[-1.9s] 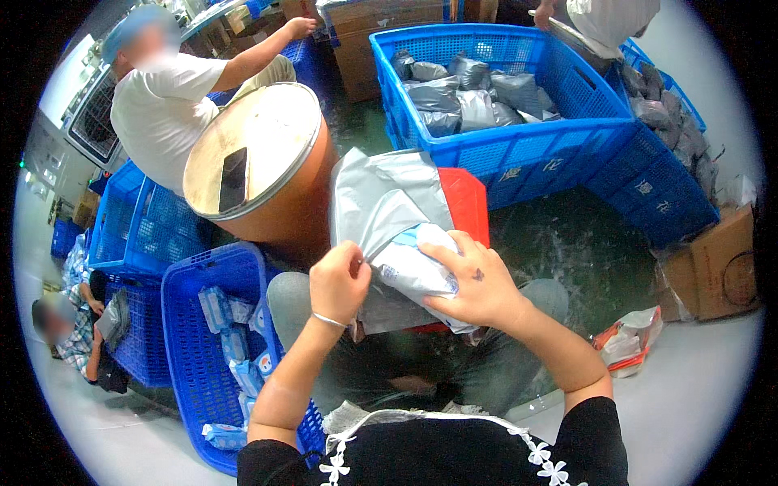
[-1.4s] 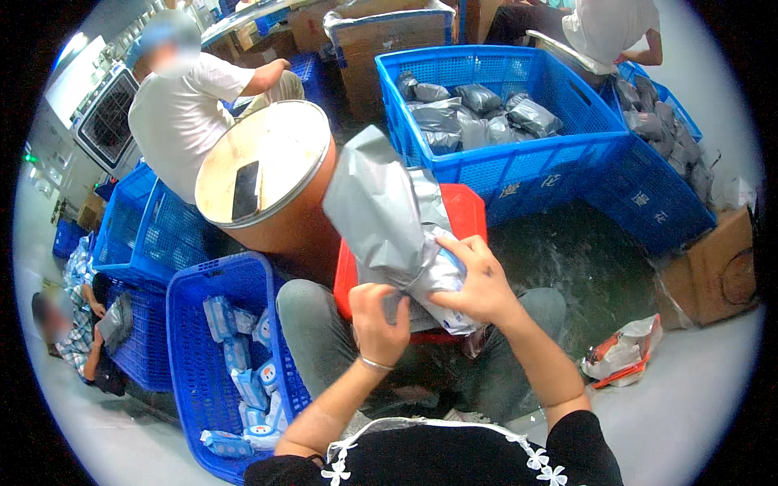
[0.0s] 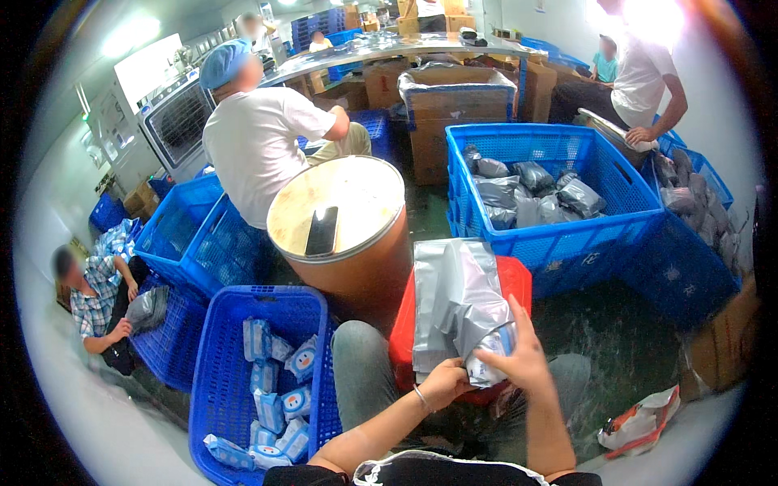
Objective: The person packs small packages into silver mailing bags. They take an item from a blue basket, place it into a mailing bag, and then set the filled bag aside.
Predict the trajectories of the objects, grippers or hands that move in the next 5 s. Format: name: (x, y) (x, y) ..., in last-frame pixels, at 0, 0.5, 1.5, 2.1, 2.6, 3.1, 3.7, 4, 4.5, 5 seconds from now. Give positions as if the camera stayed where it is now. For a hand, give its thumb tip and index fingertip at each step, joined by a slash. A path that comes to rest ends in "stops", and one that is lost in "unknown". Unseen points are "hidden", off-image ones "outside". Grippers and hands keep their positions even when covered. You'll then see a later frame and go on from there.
silver mailing bag: (472, 304) (463, 301) (450, 309) (458, 314) (445, 310) (446, 317) (394, 308) (420, 251) (596, 185) (596, 185)
left hand: (469, 373)/(479, 364) (466, 380)/(481, 372) (430, 365)/(434, 376) (419, 365)/(417, 356) (429, 362)/(428, 362) (424, 315)/(426, 332) (433, 329)/(415, 306) (412, 318)/(409, 315) (431, 334)/(427, 322) (305, 367)/(297, 358)
right hand: (484, 362)/(511, 299) (482, 340)/(511, 305) (436, 382)/(440, 372) (680, 368)/(688, 362) (501, 342)/(479, 335) (486, 299)/(487, 316) (450, 328)/(464, 273) (501, 314)/(546, 256) (498, 261)/(522, 215) (461, 320)/(452, 293)

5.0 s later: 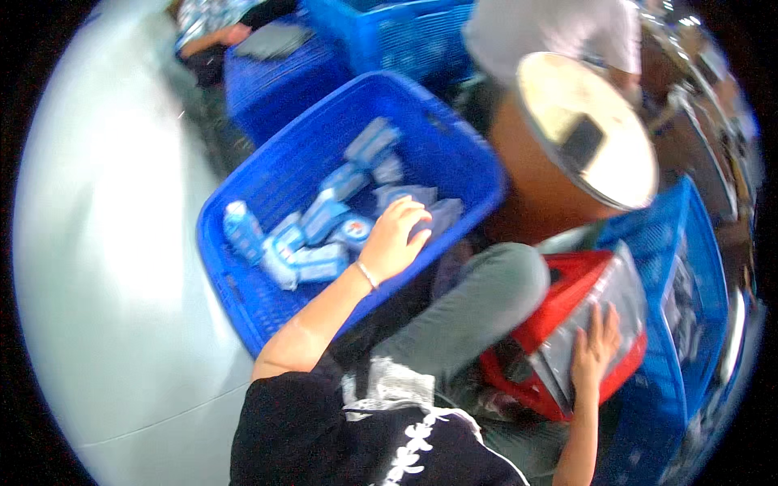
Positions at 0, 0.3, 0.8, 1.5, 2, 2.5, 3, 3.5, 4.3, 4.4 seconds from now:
blue and white wipes pack: (323, 216) (329, 213) (318, 210) (649, 361) (620, 368) (638, 421) (600, 394) (591, 398) (603, 406) (601, 406)
silver mailing bag: (593, 322) (593, 322) (593, 322) (593, 322) (593, 322) (608, 305) (628, 301) (618, 306) stops
left hand: (424, 236)/(425, 220) (334, 239)/(309, 201) (328, 226)/(305, 187) (604, 392)/(627, 412) (553, 336)/(586, 313) (573, 355)/(583, 342) (592, 339)/(597, 339) (570, 368)/(582, 366) (552, 370)/(557, 361) (551, 371)/(557, 363)
right hand: (579, 333)/(597, 307) (597, 338)/(614, 313) (623, 334)/(642, 310) (645, 394)/(643, 361) (588, 380)/(631, 353) (629, 442)/(647, 407) (574, 414)/(610, 382) (567, 398)/(623, 359) (596, 392)/(640, 376) (593, 393)/(636, 376)

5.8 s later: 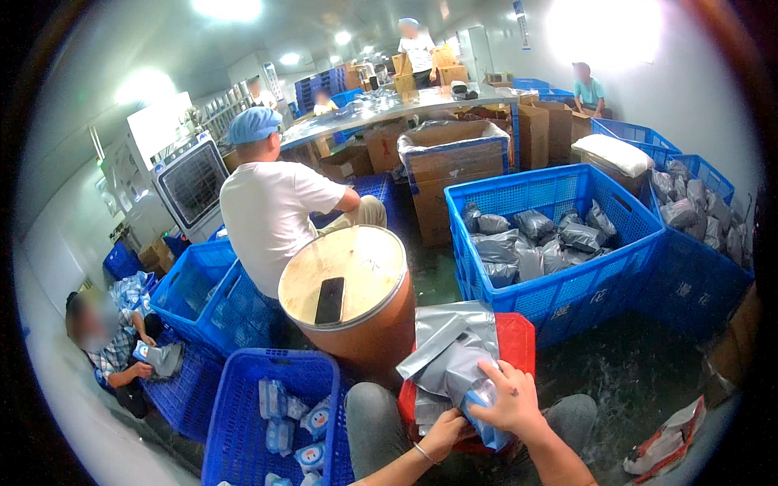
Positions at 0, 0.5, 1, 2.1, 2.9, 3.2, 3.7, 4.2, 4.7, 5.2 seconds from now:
silver mailing bag: (450, 358) (460, 350) (465, 353) (467, 359) (466, 359) (462, 361) (472, 367) (467, 359) (464, 341) (460, 343)
left hand: (469, 416)/(477, 411) (473, 413)/(480, 407) (470, 414)/(479, 407) (450, 414)/(460, 419) (442, 412)/(448, 419) (444, 414)/(449, 418) (433, 410)/(435, 392) (448, 415)/(449, 410) (435, 355)/(434, 363) (433, 354)/(429, 355)
right hand: (475, 408)/(485, 364) (476, 399)/(497, 361) (505, 424)/(506, 368) (450, 425)/(453, 414) (451, 426)/(452, 420) (492, 424)/(494, 422) (654, 376)/(670, 359) (518, 395)/(496, 387) (494, 347)/(501, 355) (484, 342)/(488, 354)

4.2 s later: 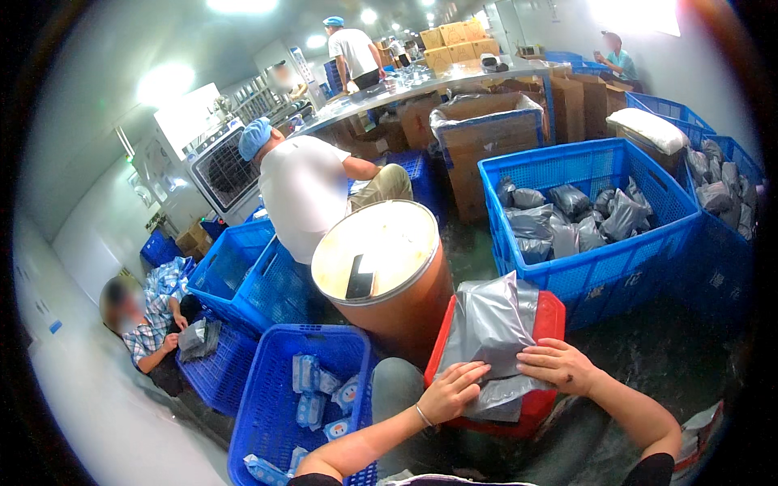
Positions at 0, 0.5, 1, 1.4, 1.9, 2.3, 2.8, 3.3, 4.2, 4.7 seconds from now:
silver mailing bag: (492, 338) (491, 319) (488, 321) (496, 312) (675, 244) (517, 169) stops
blue and white wipes pack: hidden hidden hidden hidden hidden (327, 469) (327, 469) (339, 462) (475, 340) (540, 344)
left hand: (471, 395)/(472, 390) (462, 333)/(461, 341) (461, 332)/(458, 333) (473, 322)/(478, 316) (494, 350)/(488, 311) (490, 361)/(486, 334) (309, 441)/(299, 437) (348, 474)/(336, 460) (487, 375)/(455, 329) (477, 388)/(482, 352)
right hand: (542, 379)/(520, 369) (521, 327)/(529, 336) (512, 321)/(516, 334) (524, 307)/(528, 304) (636, 286)/(682, 275) (491, 288)/(488, 254) (495, 354)/(491, 335) (505, 344)/(502, 327) (469, 395)/(503, 337) (544, 357)/(560, 318)

